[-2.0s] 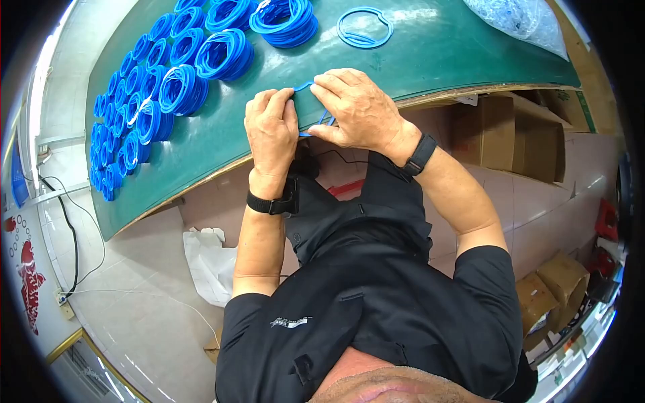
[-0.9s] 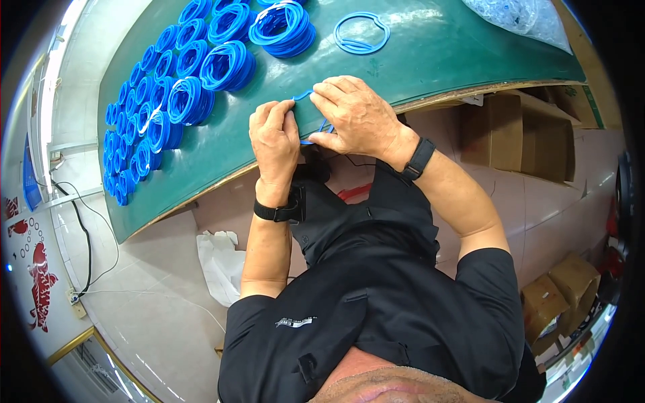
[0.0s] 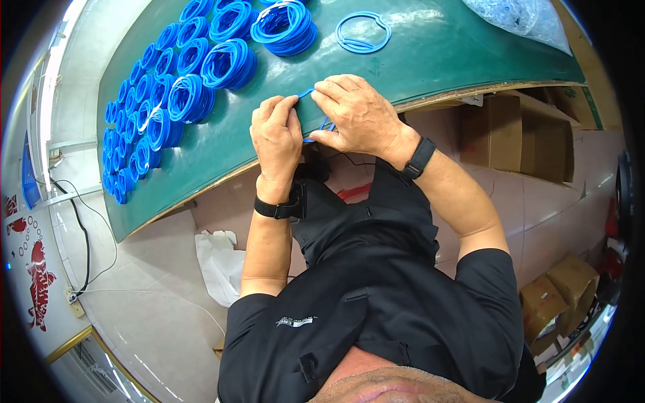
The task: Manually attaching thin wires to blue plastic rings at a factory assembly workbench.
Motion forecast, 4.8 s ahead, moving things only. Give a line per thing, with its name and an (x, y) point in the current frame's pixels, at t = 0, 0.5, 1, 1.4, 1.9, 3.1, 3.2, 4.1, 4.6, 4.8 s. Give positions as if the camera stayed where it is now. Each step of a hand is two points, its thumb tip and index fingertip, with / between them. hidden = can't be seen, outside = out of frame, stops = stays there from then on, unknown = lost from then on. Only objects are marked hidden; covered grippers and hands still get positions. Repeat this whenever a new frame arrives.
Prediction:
blue plastic ring: (312, 115) (311, 113) (311, 115) (312, 115) (313, 115) (322, 110) (323, 104) (323, 104) (323, 108) (321, 109)
thin clear film strip: hidden hidden hidden hidden hidden (341, 108) (352, 98) (419, 89) hidden hidden
left hand: (292, 110)/(295, 99) (291, 109)/(295, 100) (294, 99)/(290, 97) (292, 99)/(289, 98) (294, 110)/(290, 107) (324, 137)/(304, 102) (323, 137)/(304, 104) (319, 133)/(305, 106) (323, 141)/(303, 109) (325, 143)/(302, 111)

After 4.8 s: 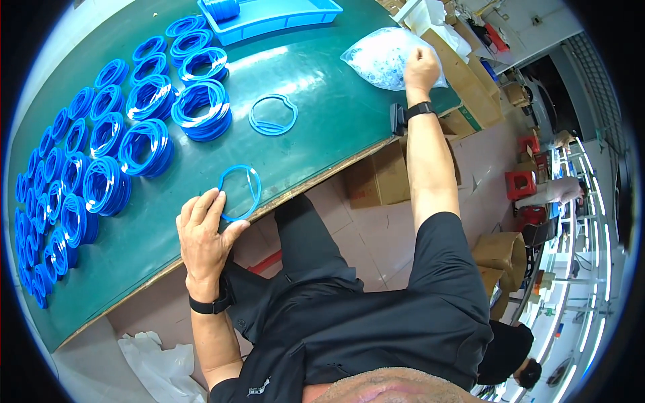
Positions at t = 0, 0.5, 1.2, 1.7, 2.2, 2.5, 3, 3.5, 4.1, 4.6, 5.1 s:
blue plastic ring: (239, 193) (238, 190) (206, 189) (57, 274) hidden hidden hidden hidden hidden hidden hidden
blue plastic ring: (273, 115) (273, 115) (273, 115) (273, 115) (273, 115) (273, 115) (273, 115) (273, 115) (273, 115) (273, 115) (262, 123)
blue plastic ring: (273, 114) (273, 114) (273, 114) (273, 114) (273, 114) (273, 114) (273, 114) (273, 114) (273, 114) (273, 114) (261, 121)
left hand: (248, 226)/(220, 197) (242, 220)/(221, 198) (207, 217)/(201, 208) (66, 255)/(61, 255) (85, 272)/(74, 268) (220, 282)/(209, 272) (204, 255)/(200, 253) (217, 301)/(216, 297) (233, 302)/(226, 297) (209, 241)/(196, 230) (214, 232)/(192, 218)
right hand: (414, 49)/(415, 52) (392, 63)/(390, 57) (343, 111)/(335, 104) (306, 136)/(302, 131) (297, 137)/(295, 132) (281, 112)/(276, 110) (154, 77)/(161, 102) (297, 115)/(300, 111) (276, 126)/(278, 119) (273, 134)/(276, 129) (271, 130)/(278, 114)

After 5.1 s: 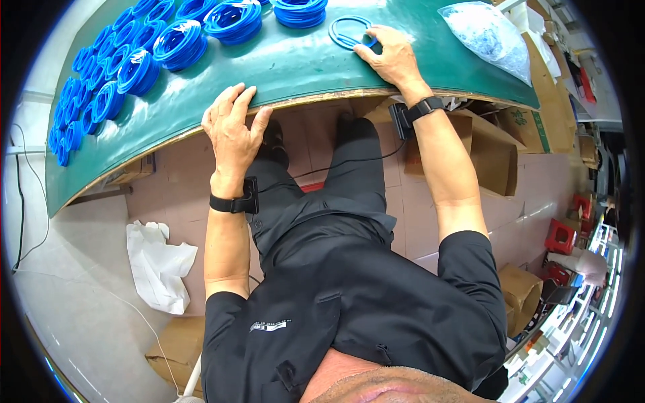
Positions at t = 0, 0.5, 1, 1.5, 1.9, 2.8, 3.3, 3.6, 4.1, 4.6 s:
blue plastic ring: (353, 33) (349, 44) (349, 38) (346, 41) (347, 40) (348, 39) (344, 45) (338, 43) (337, 56) (328, 64)
blue plastic ring: (353, 31) (349, 43) (349, 37) (346, 40) (347, 39) (348, 38) (345, 44) (342, 43) (339, 46) (336, 46)
left hand: (272, 108)/(257, 87) (326, 77)/(319, 57) (321, 71)/(315, 55) (321, 73)/(315, 58) (321, 73)/(315, 58) (319, 76)/(316, 60) (323, 62)/(324, 57) (323, 63)/(320, 59) (336, 81)/(334, 77) (322, 72)/(322, 57)
right hand: (359, 44)/(370, 34) (353, 56)/(365, 46) (354, 55)/(367, 47) (353, 54)/(367, 47) (353, 52)/(367, 46) (352, 54)/(364, 44) (354, 59)/(361, 47) (354, 59)/(360, 47) (353, 59)/(357, 50) (342, 62)/(343, 53)

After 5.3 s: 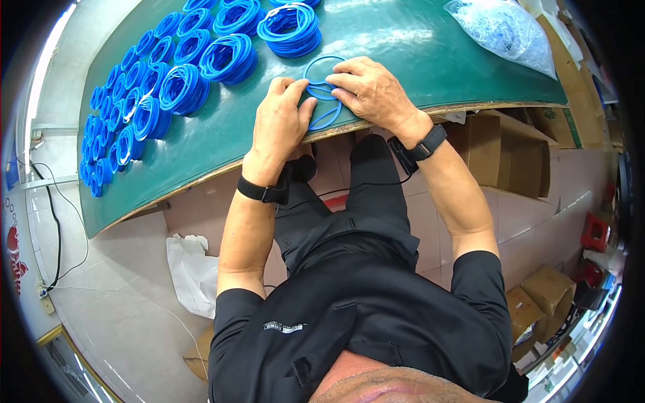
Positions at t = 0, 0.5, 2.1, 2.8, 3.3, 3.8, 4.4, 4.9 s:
left hand: (311, 101)/(306, 84) (306, 86)/(309, 81) (303, 89)/(306, 84) stops

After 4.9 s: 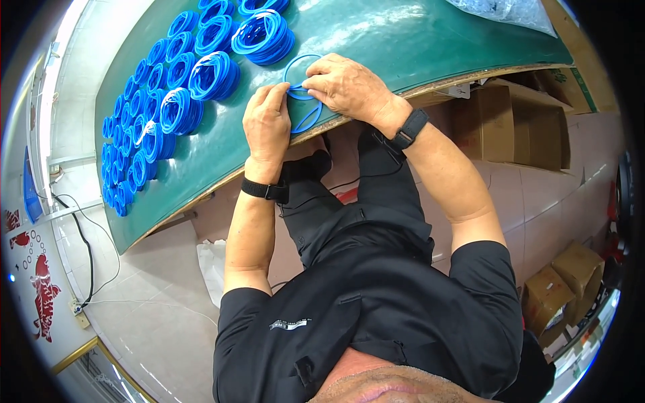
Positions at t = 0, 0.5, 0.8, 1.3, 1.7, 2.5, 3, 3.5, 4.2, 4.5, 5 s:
thin clear film strip: hidden hidden hidden hidden hidden hidden hidden hidden hidden (337, 114) (443, 68)

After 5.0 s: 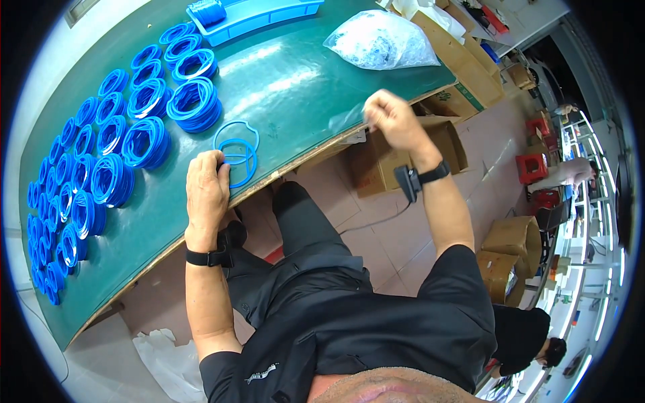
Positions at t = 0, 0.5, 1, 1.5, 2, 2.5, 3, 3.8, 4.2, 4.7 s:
blue plastic ring: (234, 164) (235, 164) (235, 165) (236, 161) (215, 166) (187, 177) stops
blue plastic ring: (237, 142) (237, 142) (237, 142) (237, 142) (236, 142) (237, 157) (243, 161) (243, 167) stops
left hand: (225, 167)/(222, 159) (226, 169)/(221, 160) (226, 170)/(220, 161) (232, 167)/(224, 157) (222, 191)/(211, 182) (214, 180)/(206, 172) (240, 171)/(231, 162) (233, 157)/(232, 147) stops
right hand: (367, 107)/(369, 113) (397, 33)/(394, 32) (379, 48)/(375, 46) (396, 34)/(390, 25) (261, 147)/(255, 138) (259, 166)/(262, 160) (253, 154)/(249, 142) (249, 151)/(243, 148) stops

